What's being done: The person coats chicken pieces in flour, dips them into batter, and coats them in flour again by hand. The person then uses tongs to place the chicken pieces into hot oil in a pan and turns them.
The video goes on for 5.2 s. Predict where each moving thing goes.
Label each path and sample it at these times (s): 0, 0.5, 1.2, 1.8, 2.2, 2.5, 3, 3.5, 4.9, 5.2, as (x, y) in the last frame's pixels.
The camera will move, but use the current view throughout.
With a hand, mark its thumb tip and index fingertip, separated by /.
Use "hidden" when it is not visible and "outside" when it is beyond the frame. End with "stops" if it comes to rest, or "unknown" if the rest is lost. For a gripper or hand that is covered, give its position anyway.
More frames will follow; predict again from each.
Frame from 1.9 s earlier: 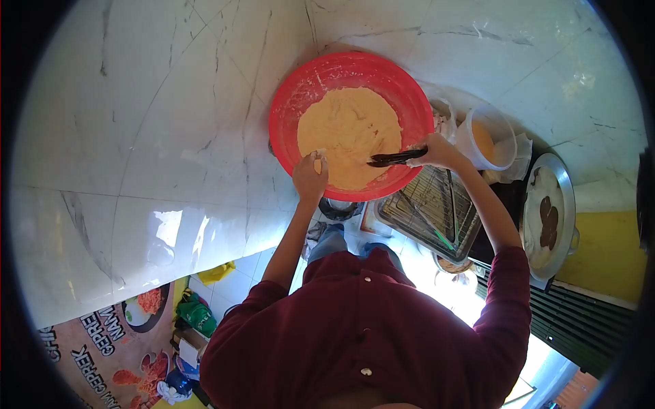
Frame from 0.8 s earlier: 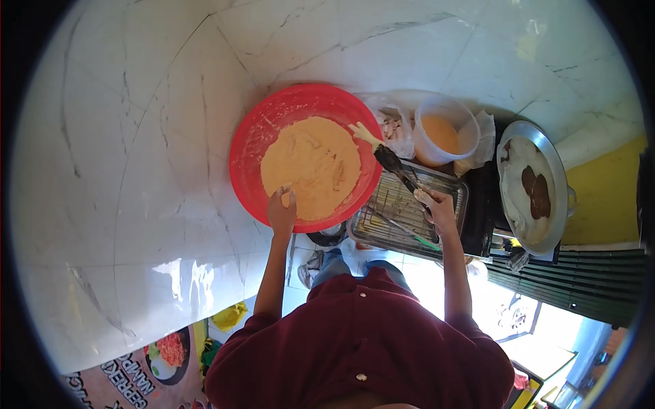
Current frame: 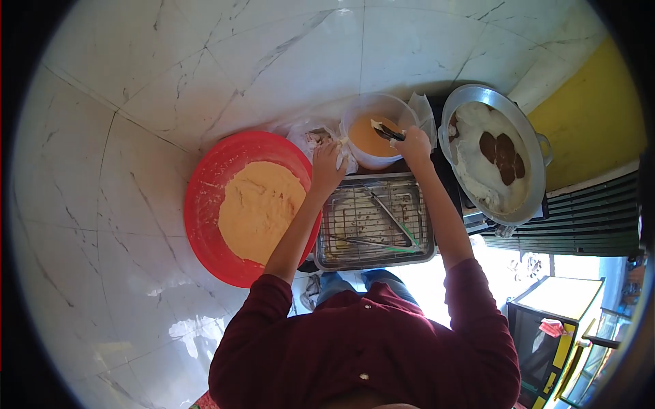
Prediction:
black tongs: (392, 134) (377, 133) (389, 154) (394, 156) (347, 175) (283, 204) (280, 217) (354, 151) (392, 142) (392, 142)
floured chicken foot: (378, 126) hidden hidden (366, 128) (304, 158) (254, 212) (262, 230) (262, 230) (262, 230) hidden
left hand: (344, 158)/(339, 143) (343, 157)/(334, 141) (341, 155)/(333, 139) (327, 164)/(320, 150) (261, 232)/(254, 222) (239, 257)/(233, 249) (240, 257)/(233, 249) (270, 229)/(264, 219) (266, 240)/(257, 242) (273, 232)/(264, 232)
right hand: (393, 142)/(407, 137) (387, 137)/(398, 141) (400, 166)/(402, 172) (409, 174)/(406, 176) (364, 194)/(366, 198) (283, 214)/(291, 206) (284, 234)/(292, 219) (359, 176)/(374, 164) (289, 219)/(290, 215) (289, 220)/(292, 216)

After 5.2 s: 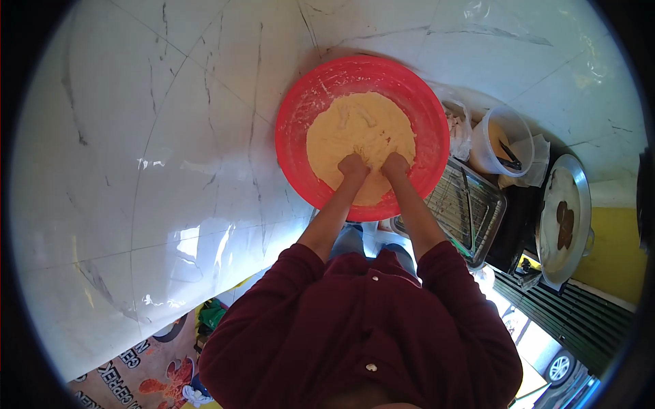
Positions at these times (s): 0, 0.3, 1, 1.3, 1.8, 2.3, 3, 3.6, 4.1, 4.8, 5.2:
left hand: (369, 169)/(358, 164) (353, 167)/(346, 164) (352, 178)/(349, 175) (337, 178)/(332, 174) (334, 170)/(330, 164) (326, 160)/(326, 160) (337, 173)/(328, 163) (340, 173)/(335, 161) (333, 153)/(321, 152) (338, 170)/(336, 166) (355, 173)/(344, 162)
right hand: (387, 167)/(390, 164) (389, 164)/(396, 160) (370, 176)/(371, 174) (389, 176)/(394, 173) (390, 173)/(389, 167) (408, 142)/(408, 142) (395, 164)/(398, 159) (383, 167)/(391, 163) (401, 145)/(404, 141) (393, 169)/(395, 167) (374, 168)/(380, 161)

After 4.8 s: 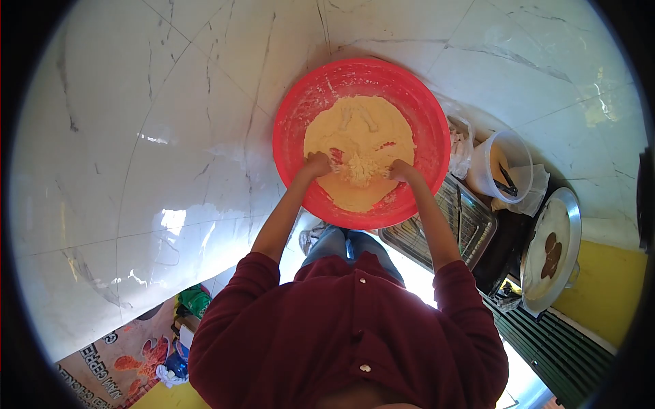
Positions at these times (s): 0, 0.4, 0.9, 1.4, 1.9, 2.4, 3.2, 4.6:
left hand: (333, 172)/(331, 168) (350, 176)/(340, 164) (319, 156)/(315, 151) (342, 180)/(337, 172) (339, 172)/(334, 163) (348, 176)/(340, 168) (344, 164)/(340, 157) (316, 157)/(314, 152)
right hand: (388, 177)/(391, 175) (369, 175)/(377, 168) (393, 161)/(397, 155) (368, 181)/(374, 180) (357, 163)/(369, 159) (355, 160)/(366, 156) (367, 161)/(370, 158) (398, 158)/(403, 154)

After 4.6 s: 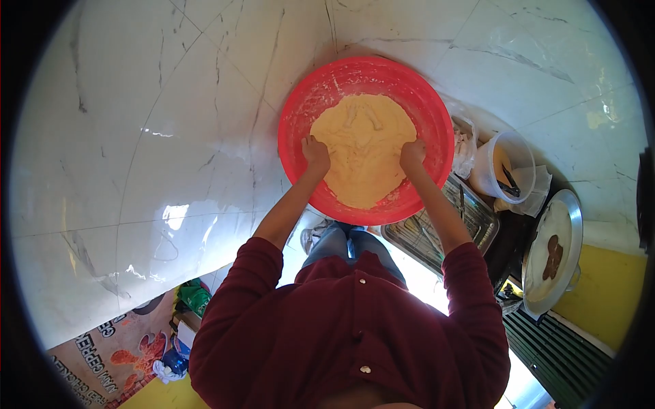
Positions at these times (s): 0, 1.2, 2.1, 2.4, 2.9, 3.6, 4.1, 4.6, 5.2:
left hand: (321, 153)/(318, 149) (354, 167)/(345, 158) (334, 153)/(324, 147) (322, 145)/(320, 142) (353, 166)/(348, 160) (352, 161)/(341, 153) (341, 149)/(331, 148) (355, 154)/(351, 149) (342, 166)/(332, 158)
right hand: (402, 157)/(407, 152) (366, 166)/(377, 163) (384, 162)/(394, 155) (405, 149)/(409, 145) (369, 173)/(376, 168) (369, 166)/(381, 158) (376, 158)/(380, 162) (382, 153)/(388, 147) (384, 166)/(392, 160)

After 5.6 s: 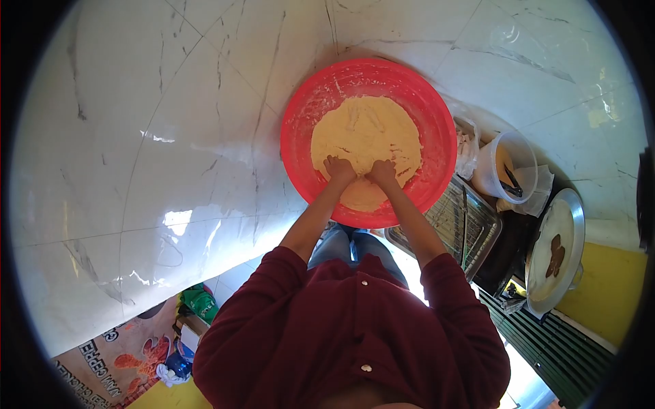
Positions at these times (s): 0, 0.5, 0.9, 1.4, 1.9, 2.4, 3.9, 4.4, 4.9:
metal tongs with green handle: (455, 233) (455, 233) (455, 233) (455, 233) (455, 233) (455, 233) (455, 233) (455, 233) (476, 266)
left hand: (352, 178)/(341, 167) (345, 176)/(342, 172) (343, 178)/(339, 175) (352, 174)/(346, 163) (338, 161)/(327, 154) (352, 170)/(347, 168) (349, 183)/(347, 181) (362, 193)/(361, 190) (423, 272)/(432, 264)
right hand: (365, 177)/(377, 166) (385, 187)/(390, 179) (386, 181)/(389, 179) (374, 172)/(383, 164) (397, 169)/(409, 164) (376, 177)/(383, 172) (395, 185)/(400, 187) (402, 194)/(408, 189) (443, 265)/(464, 250)

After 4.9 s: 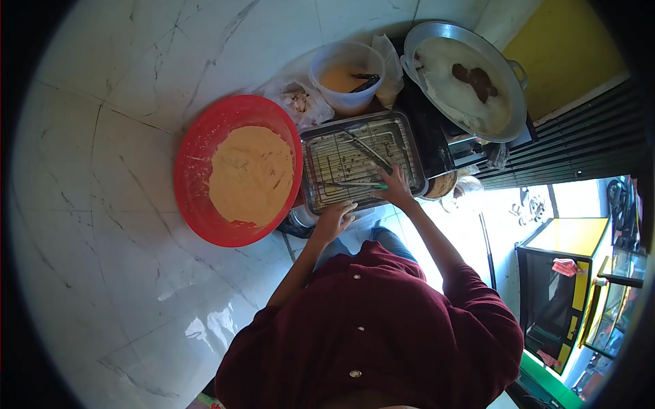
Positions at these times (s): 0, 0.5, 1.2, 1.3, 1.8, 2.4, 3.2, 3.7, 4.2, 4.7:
metal tongs with green handle: (364, 170) (359, 169) (371, 175) (396, 182) (503, 207) (552, 111) (513, 90) (507, 89) (514, 86) (525, 98)
left hand: (353, 217)/(355, 204) (353, 207)/(351, 199) (381, 190)/(384, 190) (406, 196)/(408, 196) (503, 225)/(501, 213) (461, 159)/(445, 141) (454, 157)/(436, 143) stops
right hand: (375, 194)/(375, 166) (376, 187)/(383, 166) (385, 216)/(400, 198) (407, 227)/(413, 212) (515, 248)/(513, 234) (568, 146)/(572, 131) (529, 105)/(531, 91) (524, 100)/(526, 89) (534, 99)/(534, 87) (545, 114)/(544, 100)

